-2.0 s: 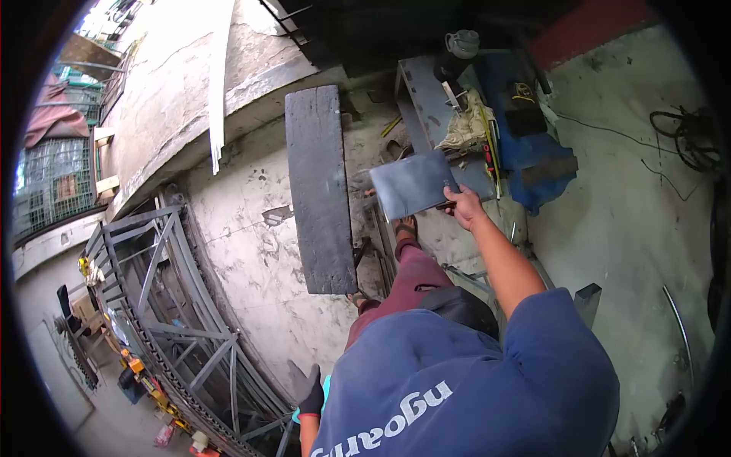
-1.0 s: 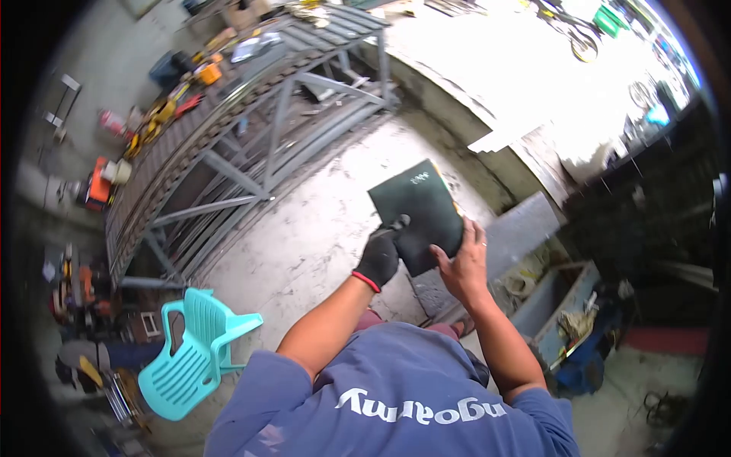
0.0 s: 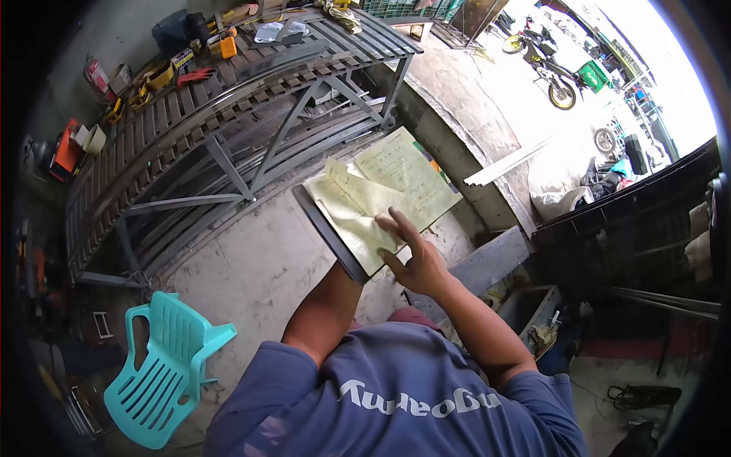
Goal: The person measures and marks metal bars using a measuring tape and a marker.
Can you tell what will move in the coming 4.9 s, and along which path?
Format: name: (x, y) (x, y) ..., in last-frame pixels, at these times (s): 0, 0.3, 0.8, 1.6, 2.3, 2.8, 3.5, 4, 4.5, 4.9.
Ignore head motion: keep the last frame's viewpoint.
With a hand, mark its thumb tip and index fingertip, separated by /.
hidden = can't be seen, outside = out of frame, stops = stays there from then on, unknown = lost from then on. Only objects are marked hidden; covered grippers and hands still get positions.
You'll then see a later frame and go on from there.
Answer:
dark hardcover notebook: (379, 202) (358, 193) (344, 118) (319, 37) (285, 21) (287, 17) (302, 11) (305, 11) stops
left hand: (343, 192)/(383, 179) (326, 185)/(363, 171) (319, 127)/(349, 120) (305, 41)/(326, 43) (281, 22)/(298, 26) (286, 17)/(302, 21) (300, 11)/(315, 16) (306, 12)/(319, 16) stops
right hand: (388, 257)/(392, 212) (398, 214)/(430, 174) (362, 160)/(364, 134) (327, 70)/(324, 64) (282, 50)/(282, 44) (290, 42)/(302, 35) (305, 40)/(312, 32) (310, 39)/(315, 30) stops

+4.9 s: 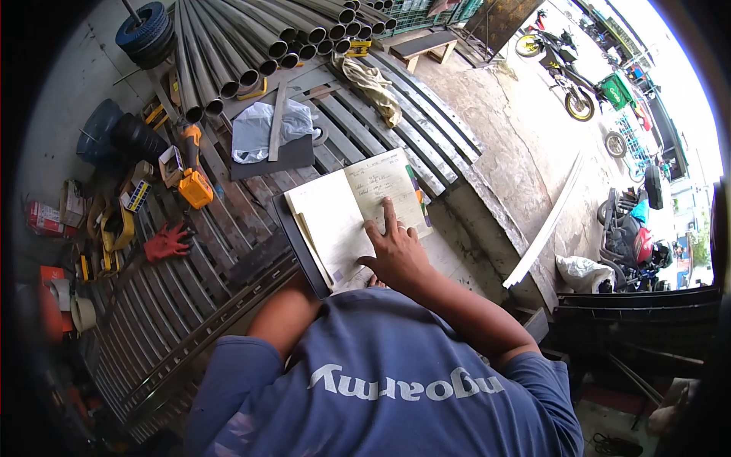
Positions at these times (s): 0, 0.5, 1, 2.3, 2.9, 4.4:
dark hardcover notebook: (353, 217) (377, 206) (377, 107) (321, 75) (321, 75) hidden
left hand: (353, 198)/(378, 201) (360, 182)/(371, 186) (340, 175)/(338, 170) (330, 305)/(330, 296) (352, 321)/(340, 307) (481, 421)/(474, 415)
right hand: (363, 262)/(370, 225) (409, 192)/(392, 198) (382, 111)/(382, 112) (382, 196)/(381, 191) (426, 413)/(431, 416) outside

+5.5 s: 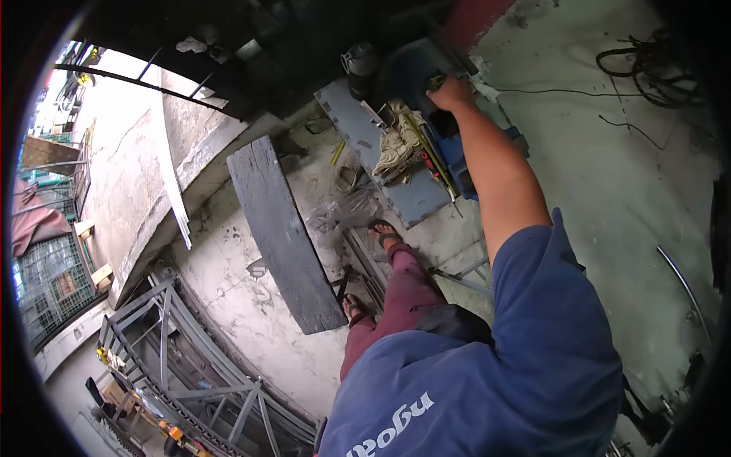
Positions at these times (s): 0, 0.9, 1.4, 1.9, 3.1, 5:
yellow and black tape measure: (436, 85) (340, 293) (335, 343) (328, 342) outside outside
marker pen: hidden (451, 199) (453, 205) (448, 238) outside hidden
left hand: (319, 397)/(316, 393) (336, 304)/(332, 296) (323, 346)/(331, 338) (323, 347)/(325, 336) outside (366, 450)/(365, 451)
right hand: (431, 91)/(450, 70) (433, 214)/(444, 209) (450, 207)/(455, 203) (450, 249)/(452, 243) outside outside/(283, 453)

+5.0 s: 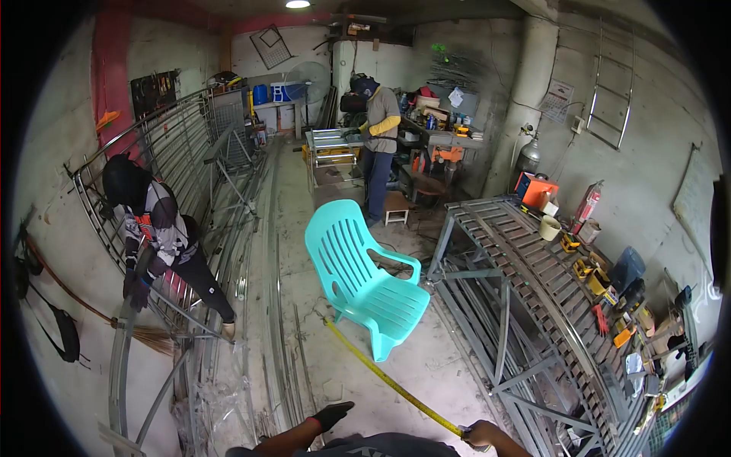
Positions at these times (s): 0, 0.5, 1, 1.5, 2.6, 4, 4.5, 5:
yellow and black tape measure: (469, 434) (542, 443) (567, 415) (581, 356) (614, 381) (617, 376) (613, 379) (609, 385)
left hand: (348, 414)/(353, 405) (523, 391)/(522, 386) (566, 382)/(559, 383) (563, 341)/(563, 344) (535, 284)/(535, 287) (540, 283)/(540, 287) (586, 341)/(587, 333) (613, 363)/(621, 351)
right hand: (460, 440)/(470, 441) (537, 436)/(537, 446) (565, 407)/(567, 415) (578, 351)/(579, 357) (612, 378)/(612, 381) (615, 376)/(615, 376) (612, 378)/(611, 379) (610, 387)/(607, 389)

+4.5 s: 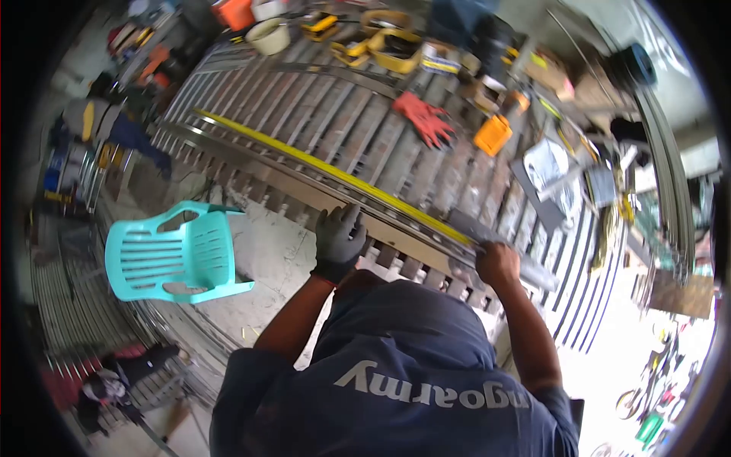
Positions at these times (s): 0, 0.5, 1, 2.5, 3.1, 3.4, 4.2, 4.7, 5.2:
yellow and black tape measure: (484, 249) (481, 259) (480, 261) (509, 267) (573, 299) (567, 297) (564, 295) (564, 308) (548, 299)
left hand: (360, 223)/(356, 204) (459, 235)/(474, 205) (466, 226)/(470, 212) (427, 229)/(433, 212) (429, 230)/(427, 217) (432, 232)/(430, 216) (427, 229)/(427, 212) (434, 226)/(431, 195) (384, 226)/(367, 203)
right hand: (479, 253)/(482, 248) (481, 266)/(480, 264) (480, 269)/(478, 268) (509, 270)/(508, 269) (569, 299)/(566, 297) (566, 299)/(564, 299) (567, 299)/(564, 299) (562, 309)/(561, 308) (546, 301)/(547, 297)

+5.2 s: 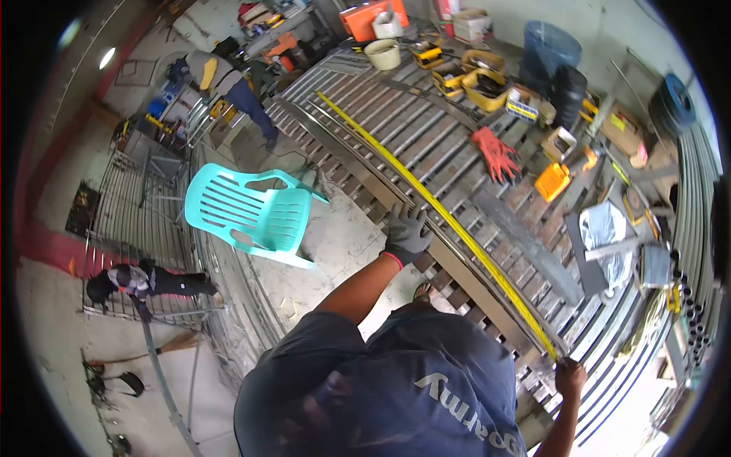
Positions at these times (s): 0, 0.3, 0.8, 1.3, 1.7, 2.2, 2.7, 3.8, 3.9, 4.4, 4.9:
yellow and black tape measure: (562, 363) (545, 340) (536, 321) (536, 322) (533, 314) (536, 311) (533, 311) (531, 301) (529, 295) (521, 284) (516, 277)
right hand: (559, 363)/(562, 362) (541, 335)/(546, 338) (531, 318)/(538, 324) (530, 317)/(538, 323) (527, 310)/(533, 316) (531, 307)/(537, 311) (528, 308)/(535, 312) (526, 295)/(534, 302) (523, 291)/(531, 298) (515, 278)/(523, 283) (511, 273)/(519, 277)

